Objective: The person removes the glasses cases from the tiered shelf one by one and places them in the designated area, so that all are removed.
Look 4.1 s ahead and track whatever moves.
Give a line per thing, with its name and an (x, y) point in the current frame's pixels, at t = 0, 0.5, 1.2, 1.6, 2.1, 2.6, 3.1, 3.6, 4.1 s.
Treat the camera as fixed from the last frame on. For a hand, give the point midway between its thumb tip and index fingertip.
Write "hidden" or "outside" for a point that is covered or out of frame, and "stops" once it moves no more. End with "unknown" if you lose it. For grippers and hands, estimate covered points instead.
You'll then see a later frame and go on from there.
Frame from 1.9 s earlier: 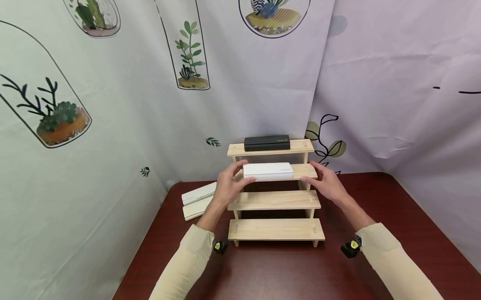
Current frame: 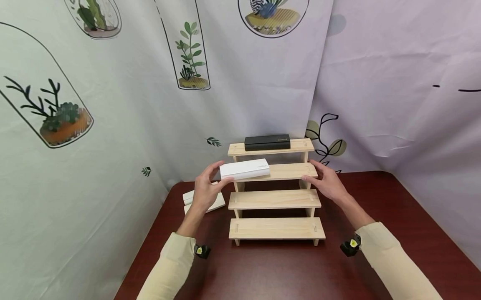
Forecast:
white glasses case: (245, 170) (233, 171) (219, 178) (209, 181) (201, 191) (205, 206) (204, 211) (206, 215) (206, 217)
left hand: (224, 171) (211, 174) (197, 181) (187, 186) (178, 196) (184, 210) (183, 215) (185, 219) (186, 221)

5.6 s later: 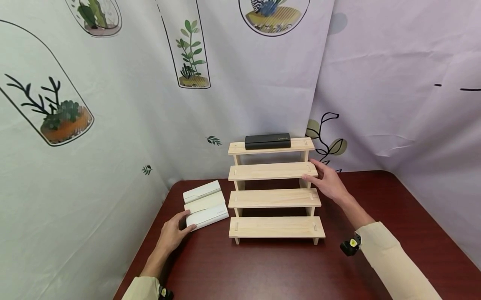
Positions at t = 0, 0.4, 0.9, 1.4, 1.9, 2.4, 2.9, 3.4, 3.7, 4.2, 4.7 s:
left hand: (187, 221) (186, 219) (184, 216) (183, 210) (183, 193) (193, 170) (208, 151) (228, 142) (236, 138) (247, 136) (248, 138)
right hand: (305, 168) (306, 168) (305, 168) (306, 168) (307, 166) (310, 154) (307, 144) (303, 141) stops

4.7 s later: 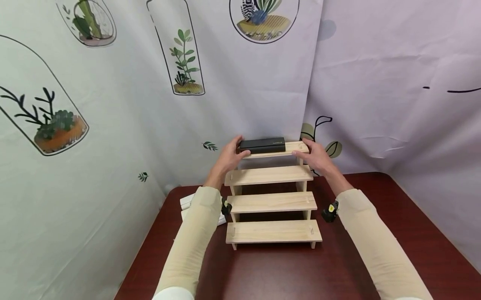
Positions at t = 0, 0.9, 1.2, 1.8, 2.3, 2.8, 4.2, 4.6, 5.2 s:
black glasses case: (262, 146) (264, 146) (265, 146) (258, 146) (251, 148) (242, 149) (209, 166) (201, 174) (191, 193)
left hand: (243, 143) (245, 145) (245, 145) (238, 147) (231, 148) (222, 149) (187, 171) (177, 180) (168, 200)

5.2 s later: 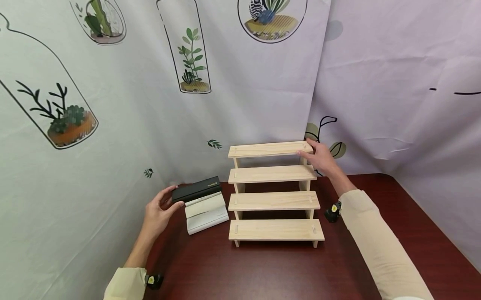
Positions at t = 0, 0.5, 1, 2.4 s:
black glasses case: (196, 190) (199, 208) (202, 222) hidden
left hand: (174, 196) (176, 213) (180, 227) unknown

